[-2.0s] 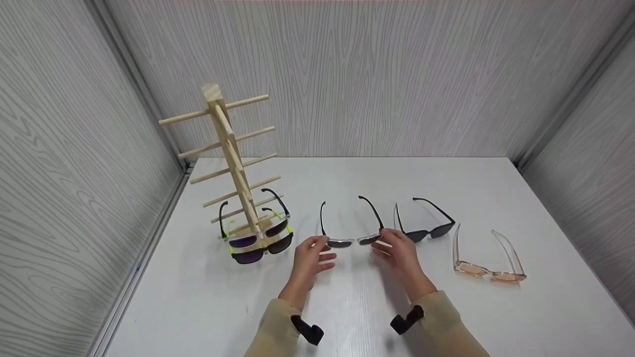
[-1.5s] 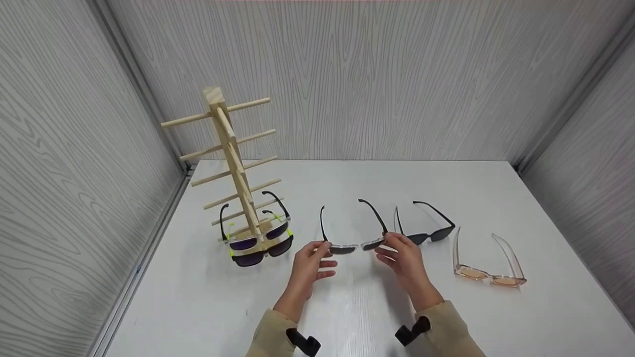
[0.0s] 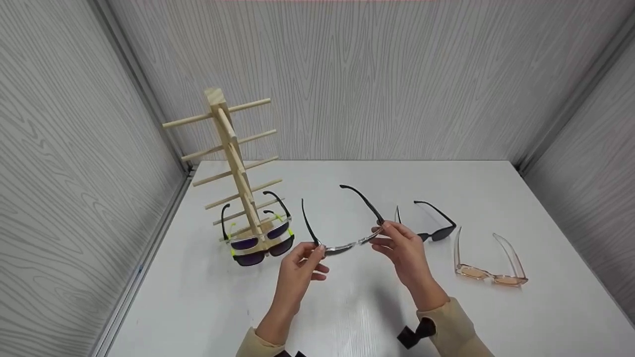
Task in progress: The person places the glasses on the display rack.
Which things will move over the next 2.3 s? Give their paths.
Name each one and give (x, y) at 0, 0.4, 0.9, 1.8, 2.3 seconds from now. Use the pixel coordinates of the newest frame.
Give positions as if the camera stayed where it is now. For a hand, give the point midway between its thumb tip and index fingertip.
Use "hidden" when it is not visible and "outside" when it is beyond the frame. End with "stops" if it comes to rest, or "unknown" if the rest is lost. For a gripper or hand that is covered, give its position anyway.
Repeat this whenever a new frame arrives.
clear-framed sunglasses with black arms: (355, 243) (344, 242) (325, 243) (287, 236) (267, 230)
left hand: (320, 244) (307, 245) (288, 246) (247, 240) (228, 229)
right hand: (376, 220) (364, 218) (344, 215) (309, 209) (294, 205)

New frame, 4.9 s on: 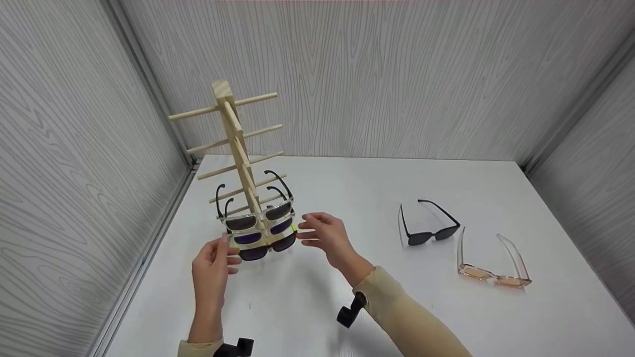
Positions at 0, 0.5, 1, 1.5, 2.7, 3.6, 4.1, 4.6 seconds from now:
left hand: (225, 232) (248, 247) (265, 254) (274, 260) (307, 261) (357, 262) (373, 253) (388, 242)
right hand: (300, 213) (310, 223) (321, 235) (337, 244) (380, 252) (419, 255) (444, 243) (462, 229)

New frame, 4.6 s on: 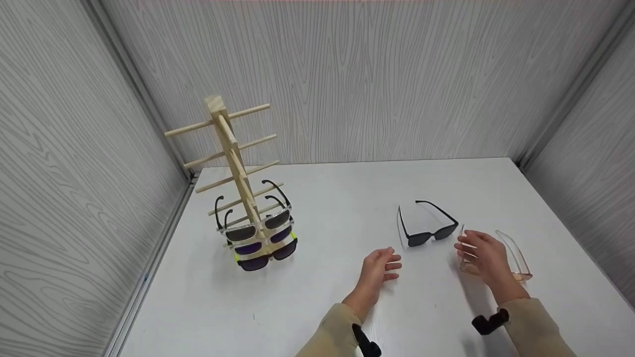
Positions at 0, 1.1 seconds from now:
left hand: (388, 244) (399, 234)
right hand: (460, 228) (460, 213)

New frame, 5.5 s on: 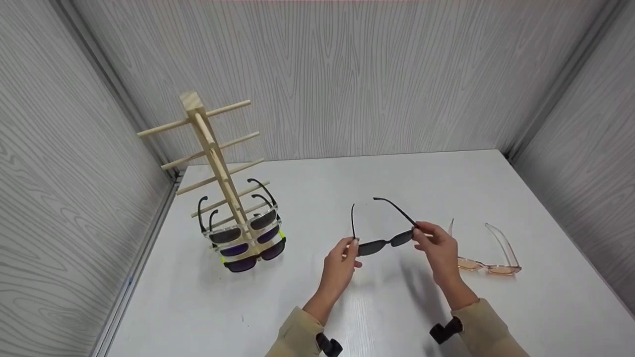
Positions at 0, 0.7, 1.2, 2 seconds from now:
black sunglasses: (388, 242) (367, 243) (358, 243) (343, 238)
left hand: (355, 235) (331, 237) (322, 236) (302, 235)
right hand: (410, 222) (393, 224) (384, 222) (371, 215)

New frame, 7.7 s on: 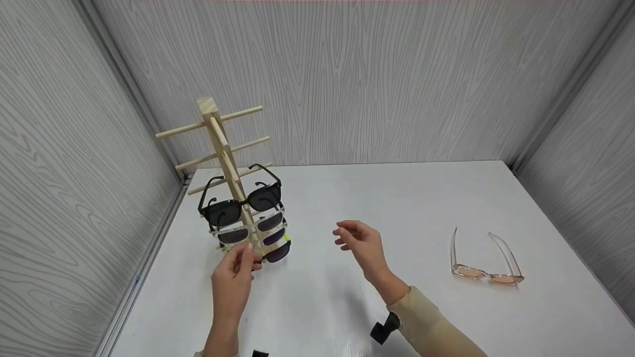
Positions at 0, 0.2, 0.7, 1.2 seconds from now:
left hand: (249, 241) (258, 244) (276, 250) (289, 253)
right hand: (334, 223) (338, 228) (352, 238) (368, 244)

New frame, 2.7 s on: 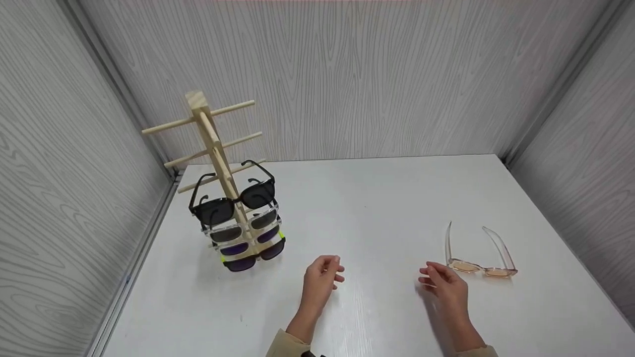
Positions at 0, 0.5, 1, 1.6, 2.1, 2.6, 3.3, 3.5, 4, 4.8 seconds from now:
left hand: (335, 253) (358, 251) (379, 246) (412, 252) (429, 253) (436, 252) (445, 250) (447, 251) (448, 253) (435, 252)
right hand: (424, 261) (459, 267) (489, 280) (512, 283) (517, 278) (520, 271) (511, 264) (511, 263) (509, 264) (499, 264)

